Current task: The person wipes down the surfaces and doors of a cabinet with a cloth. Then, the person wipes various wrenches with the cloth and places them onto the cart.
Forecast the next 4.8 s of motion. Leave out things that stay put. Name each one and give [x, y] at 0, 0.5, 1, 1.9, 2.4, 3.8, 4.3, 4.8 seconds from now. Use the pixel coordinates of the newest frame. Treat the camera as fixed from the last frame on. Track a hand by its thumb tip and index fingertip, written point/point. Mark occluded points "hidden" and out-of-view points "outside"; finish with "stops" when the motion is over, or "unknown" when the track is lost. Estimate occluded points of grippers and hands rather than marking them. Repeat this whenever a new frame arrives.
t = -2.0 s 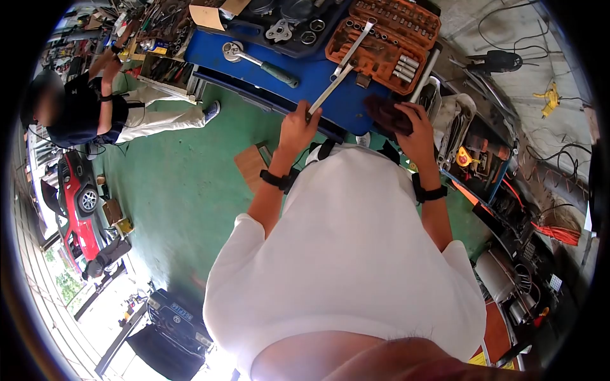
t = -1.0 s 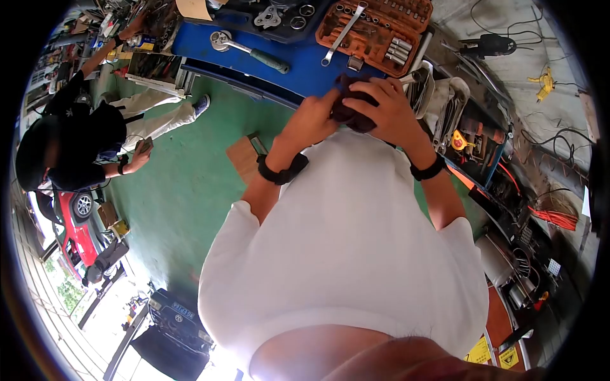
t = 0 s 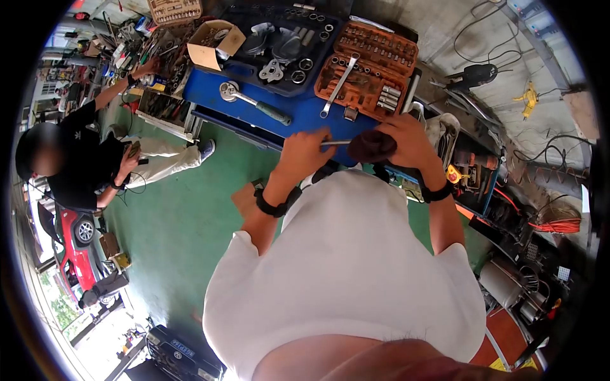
silver box-end wrench: [343, 142] [347, 156] [327, 102] hidden hidden [310, 248] [347, 193] [285, 113]
dark maroon cloth: [372, 147] [391, 145] [368, 104] [316, 179] [333, 193] [374, 194] [385, 186] [400, 141]
left hand: [338, 146]/[322, 144] [331, 163]/[313, 161] [314, 138]/[308, 151] [305, 189]/[296, 177] [325, 208]/[324, 205] [300, 291]/[335, 262] [333, 218]/[361, 205] [299, 129]/[289, 114]
right hand: [384, 149]/[379, 131] [399, 146]/[395, 134] [393, 93]/[373, 80] [310, 187]/[312, 175] [337, 193]/[325, 187] [378, 198]/[370, 189] [385, 196]/[374, 181] [401, 147]/[398, 131]

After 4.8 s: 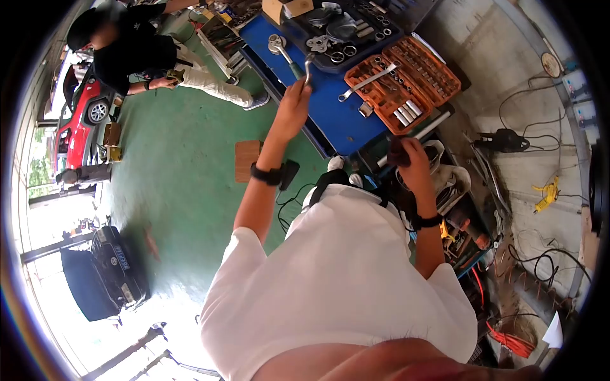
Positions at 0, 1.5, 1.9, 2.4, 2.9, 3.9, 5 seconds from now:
silver box-end wrench: [307, 76] [372, 66] [358, 72] stops
left hand: [307, 89]/[306, 75] [366, 74]/[370, 67] [344, 127]/[348, 121] [349, 141]/[350, 138] [346, 145]/[348, 140] [345, 143]/[343, 136] [344, 146]/[342, 140]
right hand: [396, 159]/[400, 142] [398, 155]/[403, 140] [394, 155]/[401, 140] [393, 157]/[398, 143] [393, 157]/[400, 143] [401, 168]/[403, 143] [408, 156]/[411, 136]

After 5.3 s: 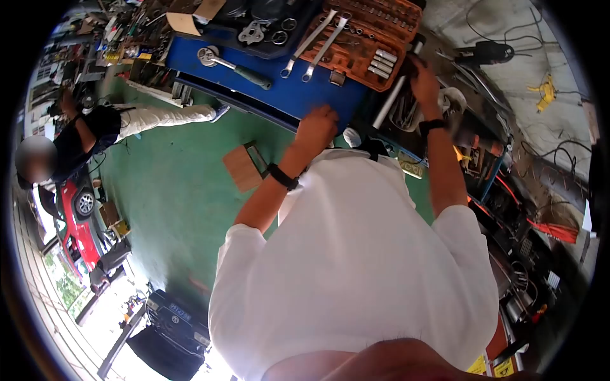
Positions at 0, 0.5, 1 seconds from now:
dark maroon cloth: [410, 66] [413, 53] [412, 61]
right hand: [414, 73]/[408, 55] [417, 60]/[414, 41] [412, 71]/[409, 52]

